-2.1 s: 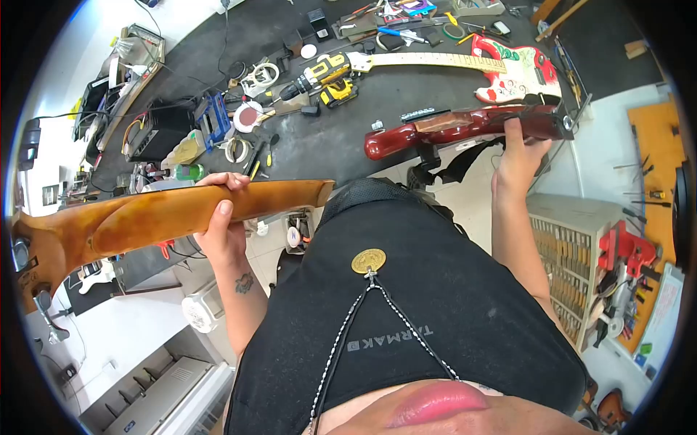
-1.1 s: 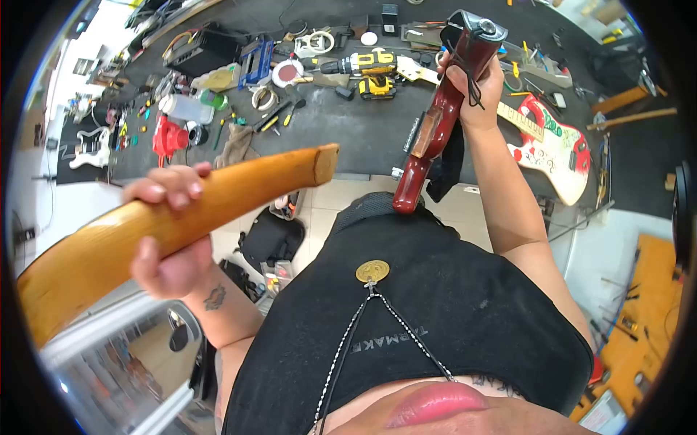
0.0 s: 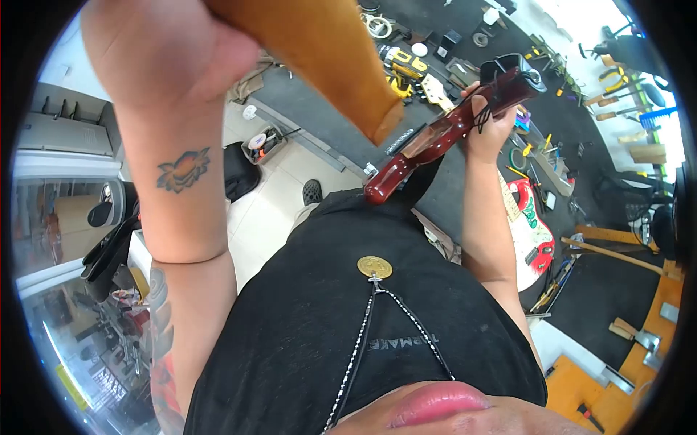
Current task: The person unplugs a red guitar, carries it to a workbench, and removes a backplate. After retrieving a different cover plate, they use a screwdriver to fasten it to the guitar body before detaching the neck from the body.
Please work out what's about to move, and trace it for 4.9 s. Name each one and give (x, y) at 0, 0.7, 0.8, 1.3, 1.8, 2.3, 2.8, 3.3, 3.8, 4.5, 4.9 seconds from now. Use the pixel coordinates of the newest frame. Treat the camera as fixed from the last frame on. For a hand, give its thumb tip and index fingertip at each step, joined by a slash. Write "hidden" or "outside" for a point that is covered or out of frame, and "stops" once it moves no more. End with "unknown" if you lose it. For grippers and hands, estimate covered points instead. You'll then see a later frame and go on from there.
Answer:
wooden bass guitar neck: (310, 49) (84, 213) (90, 208) (101, 196) (104, 115) (117, 80) (130, 75) (107, 114) (97, 221) (68, 306) (85, 340)
red bass guitar body: (441, 136) (425, 128) (426, 129) (462, 168) (424, 187) (394, 207) (390, 180) (386, 145) (389, 149) hidden hidden
black guitar strap: (423, 182) (424, 176) (420, 181) (438, 202) (371, 200) (352, 209) (361, 188) (367, 161) (376, 171) hidden hidden
right hand: (475, 92)/(490, 81) (476, 95)/(490, 89) (477, 87)/(494, 84) (520, 106)/(526, 110) (509, 212)/(502, 214) (441, 281)/(429, 273) (436, 256)/(424, 241) (442, 194)/(431, 188) (373, 231)/(379, 228) (177, 181)/(182, 167) (122, 203)/(125, 202)

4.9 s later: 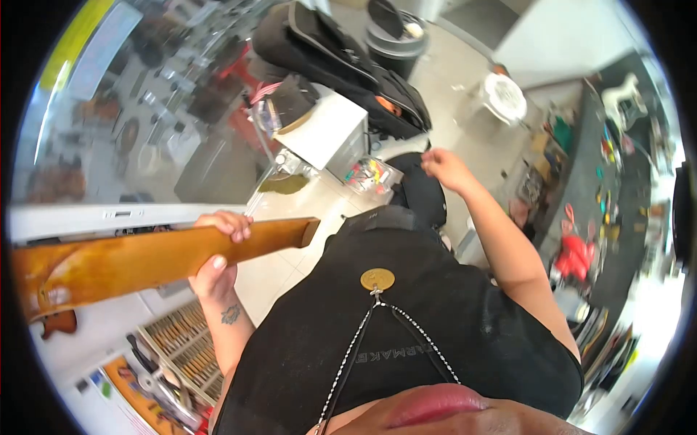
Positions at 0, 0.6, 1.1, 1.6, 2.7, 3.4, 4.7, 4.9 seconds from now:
wooden bass guitar neck: (153, 259) (108, 236) (106, 213) (109, 220) (109, 252) (123, 255) (124, 235) (128, 236)
black padded gig bag: (332, 65) (329, 59) (334, 61) (308, 50) (320, 51) stops
coil of bass strings: hidden hidden hidden (345, 32) (327, 130) stops
left hand: (223, 266)/(230, 231) (151, 220)/(156, 206) (151, 197)/(158, 190) (155, 212)/(160, 207) (167, 227)/(167, 216) (181, 231)/(180, 220) (185, 223)/(187, 219) (185, 219)/(187, 215)
right hand: (424, 165)/(422, 160) (331, 26)/(337, 33) (347, 44)/(354, 45) (332, 21)/(334, 29) (343, 33)/(348, 40) (349, 47)/(355, 51) (342, 50)/(344, 52) (339, 47)/(341, 49)

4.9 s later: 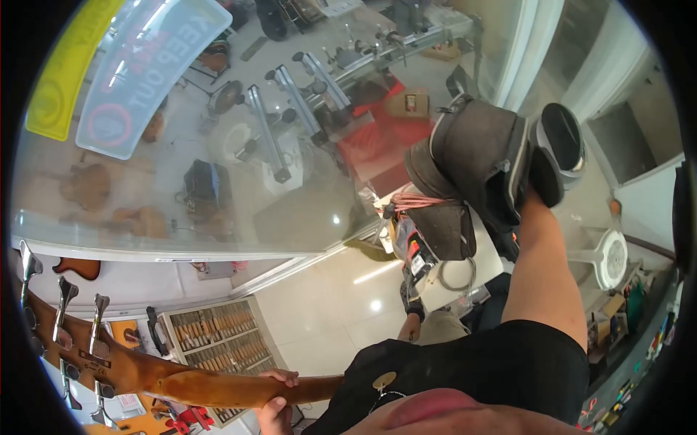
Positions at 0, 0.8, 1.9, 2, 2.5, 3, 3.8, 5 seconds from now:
wooden bass guitar neck: (202, 388) (205, 363) (205, 366) (204, 369) (210, 389) (188, 410) outside hidden
black padded gig bag: (485, 158) (487, 162) (485, 164) (484, 162) (482, 157) (520, 308) stops
bunch of small metal screws: hidden hidden hidden hidden hidden (546, 216) outside outside
left hand: (280, 400)/(279, 378) (285, 383)/(285, 360) (284, 386)/(285, 364) (284, 388)/(285, 365) (290, 405)/(288, 380) (275, 424)/(279, 397) outside outside
right hand: (507, 156)/(506, 158) (502, 149)/(502, 151) (497, 145)/(497, 146) (498, 146)/(499, 147) (520, 176)/(519, 178) (542, 218)/(539, 229) outside outside

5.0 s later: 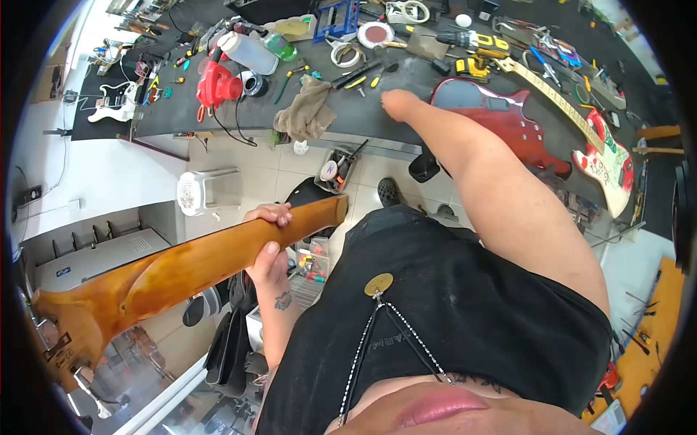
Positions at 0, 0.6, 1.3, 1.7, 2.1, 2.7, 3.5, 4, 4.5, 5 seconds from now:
wooden bass guitar neck: (180, 272) (168, 197) (211, 240) (264, 307) (230, 289) (209, 282) (256, 351) (415, 331) (649, 235) (660, 236)
red bass guitar body: (495, 114) (495, 114) (473, 129) (478, 125) (472, 125) (475, 125) (556, 132) (515, 93) (517, 90) (524, 98)
black guitar strap: (425, 163) (445, 152) (477, 165) (491, 163) (467, 185) (476, 190) (593, 206) (568, 157) (573, 155) (578, 155)
left hand: (275, 248)/(272, 217) (237, 201)/(243, 177) (270, 234)/(270, 204) (337, 280)/(329, 246) (291, 270)/(286, 237) (282, 273)/(277, 240) (307, 331)/(295, 282) outside/(360, 324) unknown
right hand: (384, 108)/(390, 105) (475, 141)/(479, 137) (559, 152)/(553, 156) (568, 161)/(571, 174) (538, 160)/(532, 164) (566, 146)/(562, 155) (624, 105)/(625, 78) (571, 57)/(553, 20) (579, 71)/(558, 42) (588, 91)/(572, 60)

